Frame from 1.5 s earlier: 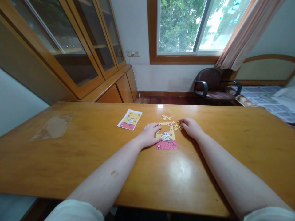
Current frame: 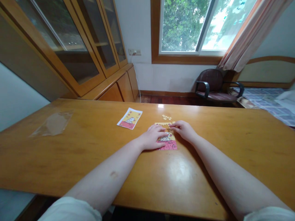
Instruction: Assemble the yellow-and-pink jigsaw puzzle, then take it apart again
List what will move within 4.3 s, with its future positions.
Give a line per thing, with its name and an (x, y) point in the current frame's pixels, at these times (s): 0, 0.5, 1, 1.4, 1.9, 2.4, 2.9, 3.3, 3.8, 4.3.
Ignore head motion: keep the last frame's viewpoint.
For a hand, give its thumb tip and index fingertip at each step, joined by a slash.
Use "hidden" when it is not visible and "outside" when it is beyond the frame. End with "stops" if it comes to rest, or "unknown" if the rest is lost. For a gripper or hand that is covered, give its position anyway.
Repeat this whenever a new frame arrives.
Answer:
left hand: (165, 145)/(170, 137) (165, 146)/(170, 138) (165, 145)/(170, 138) (164, 145)/(170, 137) (164, 145)/(170, 137) (164, 145)/(171, 137) (162, 135)/(165, 130) stops
right hand: (171, 128)/(168, 127) (169, 129)/(166, 129) (168, 130)/(165, 129) (170, 130)/(166, 128) (174, 129)/(168, 131) (182, 120)/(178, 122) (184, 118)/(182, 122) (184, 124)/(181, 124) (186, 128)/(179, 124) (185, 126)/(179, 124)

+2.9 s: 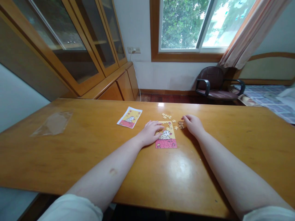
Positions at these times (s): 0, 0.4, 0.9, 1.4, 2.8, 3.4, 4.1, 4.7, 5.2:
yellow jigsaw piece: (180, 123) (181, 123) (181, 124) (181, 124) (169, 126) (168, 128) (166, 129) (166, 128) hidden
right hand: (184, 117)/(182, 121) (184, 122)/(181, 122) (186, 127)/(179, 123) (185, 125)/(179, 123) (172, 129)/(168, 126) (170, 129)/(169, 131) (169, 131)/(167, 133) (168, 132)/(165, 130) (176, 121)/(173, 123)

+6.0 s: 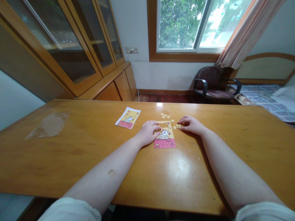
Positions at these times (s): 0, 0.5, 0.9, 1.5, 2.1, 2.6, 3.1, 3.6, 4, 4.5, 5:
yellow jigsaw piece: (179, 127) (179, 126) (165, 131) (165, 130) (163, 129) stops
left hand: (160, 132)/(162, 131) (160, 132)/(162, 131) (156, 129)/(160, 128) (154, 127)/(157, 126) (153, 128)/(156, 127) (153, 129)/(158, 132) (154, 130)/(158, 133) (152, 128)/(157, 131) (153, 129)/(158, 132) (153, 129)/(157, 132) (154, 128)/(157, 126)
right hand: (179, 128)/(178, 124) (179, 126)/(181, 125) (167, 137)/(165, 133) (165, 135)/(166, 137) (165, 135)/(164, 135) (164, 137)/(162, 134) stops

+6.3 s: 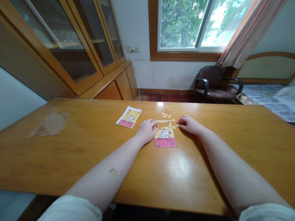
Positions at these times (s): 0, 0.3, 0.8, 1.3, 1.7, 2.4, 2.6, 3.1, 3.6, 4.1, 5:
yellow jigsaw piece: (177, 125) (177, 125) (176, 125) (174, 125) (173, 126) (175, 128) (174, 128) (174, 127) (173, 127) (173, 127) (164, 129)
right hand: (179, 126)/(178, 125) (179, 125)/(179, 125) (179, 124)/(176, 124) (175, 128)/(174, 128) (179, 127)/(173, 126) (175, 129)/(175, 128) (175, 130)/(175, 129) (175, 129)/(174, 128) (175, 129)/(173, 128) (174, 130)/(174, 129) (166, 136)/(164, 134)

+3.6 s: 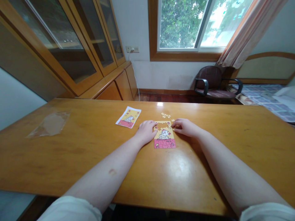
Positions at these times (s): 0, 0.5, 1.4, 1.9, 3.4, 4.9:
yellow jigsaw piece: (172, 127) (172, 128) (163, 129) (160, 129) stops
left hand: (156, 129)/(158, 125) (156, 129)/(157, 125) (156, 129)/(158, 126) (157, 129)/(158, 125) (154, 128)/(158, 129) (161, 135)/(159, 123)
right hand: (174, 130)/(172, 129) (173, 130)/(174, 129) (165, 136)/(163, 135) (164, 141)/(161, 132) (163, 139)/(161, 129) (173, 128)/(175, 127)

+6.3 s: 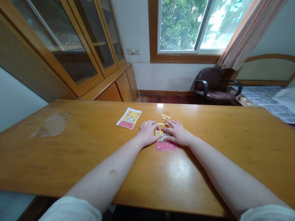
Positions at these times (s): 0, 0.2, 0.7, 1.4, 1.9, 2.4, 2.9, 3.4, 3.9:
yellow jigsaw piece: hidden hidden hidden (174, 124) (165, 129) (164, 131) (165, 130) (165, 129) (164, 128)
right hand: (164, 139)/(161, 129) (165, 135)/(163, 127) (174, 124)/(172, 121) (174, 125)/(175, 125) (167, 131)/(164, 130) (165, 134)/(164, 135) (166, 134)/(165, 136) (166, 133)/(166, 134) (166, 137)/(170, 135)

